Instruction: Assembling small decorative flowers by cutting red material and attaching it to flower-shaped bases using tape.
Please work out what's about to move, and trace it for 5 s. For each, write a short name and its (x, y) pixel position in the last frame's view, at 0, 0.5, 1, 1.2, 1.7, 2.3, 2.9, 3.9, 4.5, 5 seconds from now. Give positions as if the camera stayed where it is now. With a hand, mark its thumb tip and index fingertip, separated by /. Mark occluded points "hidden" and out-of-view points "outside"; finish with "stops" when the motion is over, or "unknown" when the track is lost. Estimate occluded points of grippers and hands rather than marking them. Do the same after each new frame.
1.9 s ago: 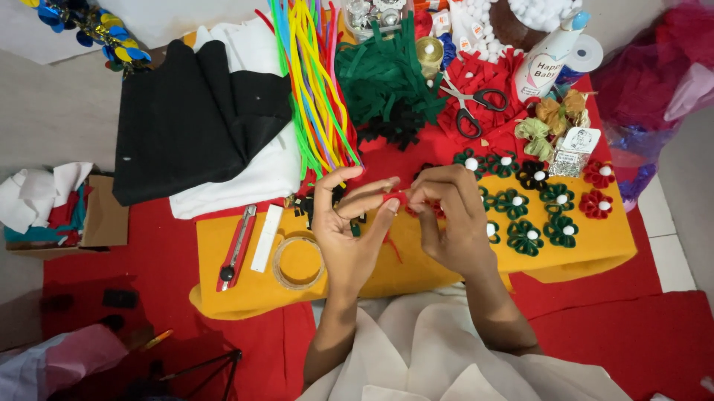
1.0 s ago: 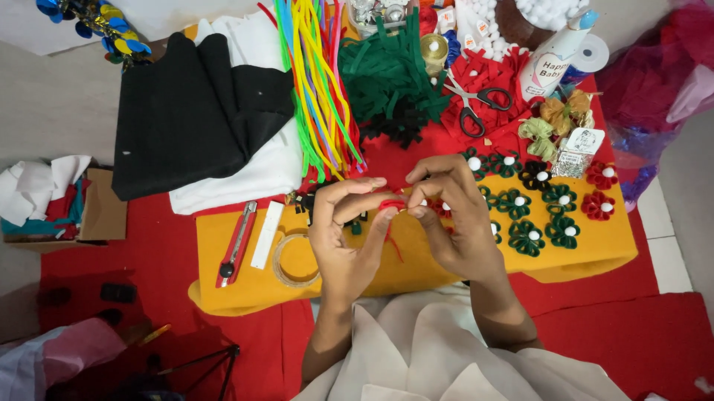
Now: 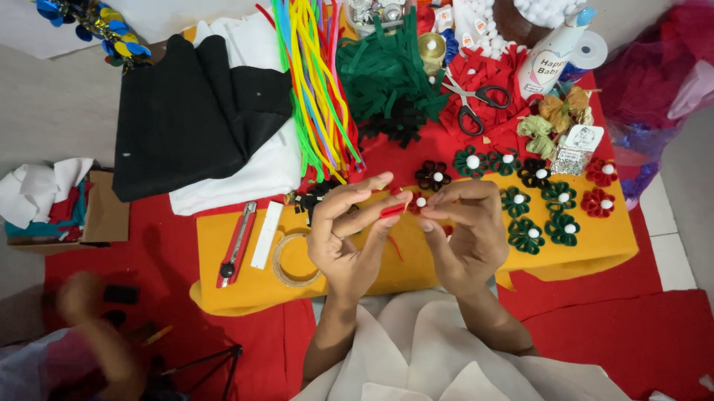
small red felt strip: (393, 211) (411, 215) (412, 211) (407, 210) (411, 212) (420, 208) (410, 188) hidden hidden hidden
small red felt strip: hidden hidden hidden hidden hidden hidden (396, 210) (387, 211) (402, 187) (399, 189)
left hand: (400, 212)/(374, 198) (408, 214)/(388, 195) (421, 210)/(416, 201) (414, 207)/(411, 202) (415, 209)/(413, 204) (415, 213)/(417, 190) (377, 202)/(388, 173) (363, 192)/(371, 177) (365, 199)/(393, 188) (393, 202)/(381, 177)
right hand: (424, 212)/(427, 207) (424, 209)/(428, 202) (429, 199)/(427, 201) (438, 206)/(440, 197) (429, 209)/(432, 204) (434, 205)/(434, 205) (410, 181)/(413, 184) (392, 221)/(389, 219) (413, 189)/(416, 178) (406, 193)/(414, 184)

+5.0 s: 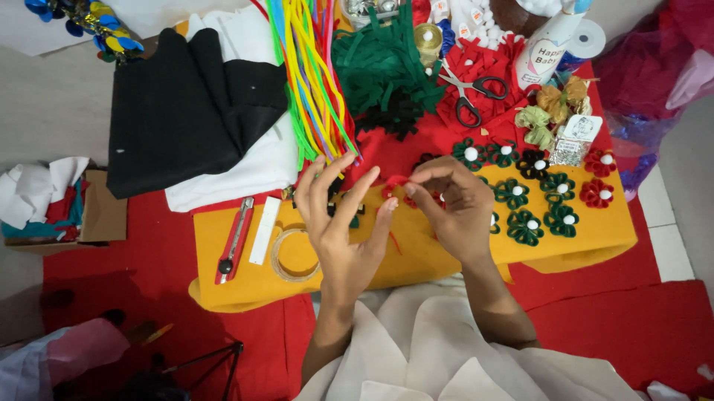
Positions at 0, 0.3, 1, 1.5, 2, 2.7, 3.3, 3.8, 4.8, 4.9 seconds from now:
small red felt strip: (397, 182) (396, 193) (404, 196) (409, 210) (408, 211) (394, 211) (393, 233) (390, 221) (412, 216) (411, 216)
left hand: (391, 195)/(379, 171) (383, 189)/(382, 189) (382, 192)/(384, 195) (400, 199)/(405, 197) (403, 201)/(394, 190) (400, 213)/(400, 206) (401, 232)/(399, 227) (398, 223)/(399, 217) (417, 219)/(412, 212) (419, 218)/(413, 211)
right hand: (404, 186)/(412, 178) (409, 193)/(415, 178) (423, 191)/(420, 194) (415, 201)/(414, 199) (412, 203)/(407, 197) (426, 188)/(417, 187) (409, 185)/(403, 183) (427, 192)/(421, 199) (425, 206)/(421, 203) (424, 207)/(426, 199)

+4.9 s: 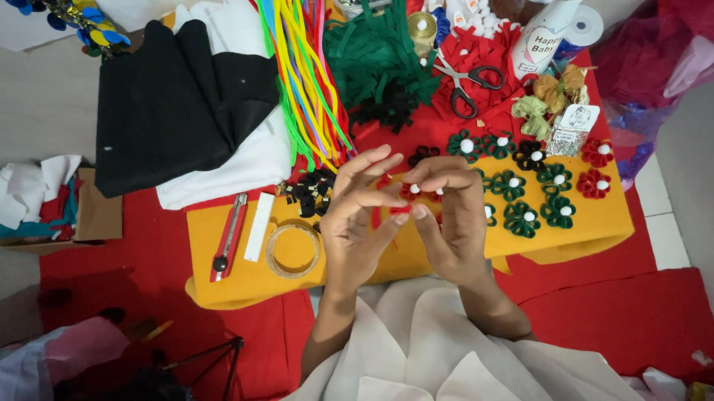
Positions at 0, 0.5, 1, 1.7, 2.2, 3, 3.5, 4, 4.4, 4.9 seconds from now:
black-handled scissors: (464, 80) (464, 80) (464, 80) (464, 80) (464, 80) (464, 80) (465, 78) (496, 100) (449, 202) (441, 214)
roll of yellow tape: (293, 248) (293, 248) (293, 248) (293, 248) (293, 248) (298, 246) (298, 248) (325, 234) (371, 236) (381, 262)
small red felt strip: (399, 209) (401, 211) (402, 216) (422, 167) hidden hidden hidden hidden hidden hidden
left hand: (412, 211)/(406, 204) (409, 211)/(403, 202) (408, 216)/(403, 201) (369, 203)/(388, 170) (354, 205)/(370, 178) (333, 262)/(292, 224) (324, 264)/(282, 222) (341, 266)/(305, 199) (378, 280)/(345, 204) (381, 309)/(362, 231)
right hand: (417, 199)/(419, 192) (411, 208)/(415, 198) (411, 209)/(413, 206) (416, 164)/(414, 165) (399, 184)/(402, 180) (459, 147)/(463, 136) (471, 106)/(490, 78) (494, 127)/(518, 95) (451, 251)/(467, 205) (463, 277)/(461, 225)

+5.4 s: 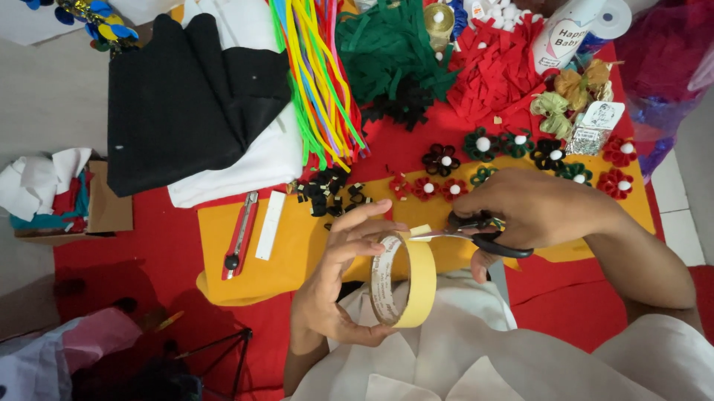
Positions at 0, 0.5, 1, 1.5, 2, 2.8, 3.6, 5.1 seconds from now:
black-handled scissors: (463, 235) (476, 213) (450, 238) (449, 234) (430, 238) (439, 224) (425, 234) (452, 88)
roll of yellow tape: (403, 280) (355, 263) (357, 252) stops
small piece of yellow tape: (421, 231) (428, 196) (412, 215) (402, 227) (415, 191) (416, 191) (407, 199) (388, 193)
small piece of yellow tape: hidden hidden hidden hidden hidden hidden (368, 180) (346, 170)
left hand: (399, 325)/(382, 249) (368, 291)/(356, 230) (397, 251)/(383, 220) (395, 223)/(399, 222) (400, 214)/(408, 187) (414, 221)/(415, 187) (406, 219)/(370, 176) (372, 216)/(344, 166)
right hand: (473, 279)/(471, 238) (475, 239)/(488, 235) (472, 240)/(471, 262) (445, 257)/(441, 262) (401, 254)/(417, 242) (421, 223)/(435, 240) (407, 244)/(430, 249) (395, 187)/(389, 185)

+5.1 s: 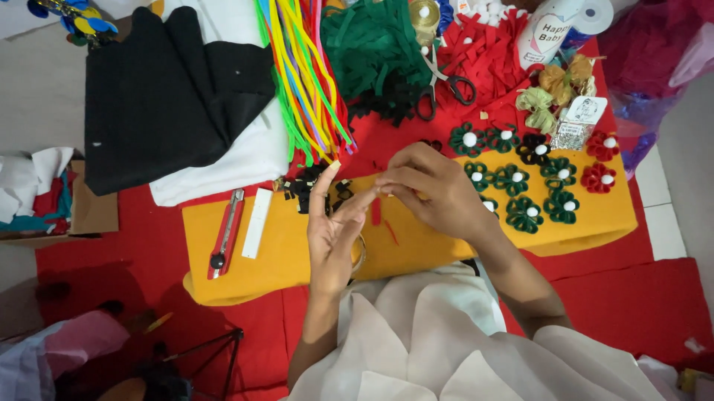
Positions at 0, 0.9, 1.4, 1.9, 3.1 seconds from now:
small red felt strip: (376, 212) (377, 213) (389, 210) stops
small piece of yellow tape: (335, 166) (339, 170) (345, 191) (354, 197) (356, 194)
left hand: (362, 213)/(333, 162) (360, 209)/(325, 170) (382, 224)/(351, 187) (377, 226)/(360, 196) (394, 225)/(362, 193)
right hand: (384, 183)/(378, 181) (376, 212)/(380, 198) (392, 214)/(403, 191) (401, 197)/(415, 190) (394, 211)/(405, 204)

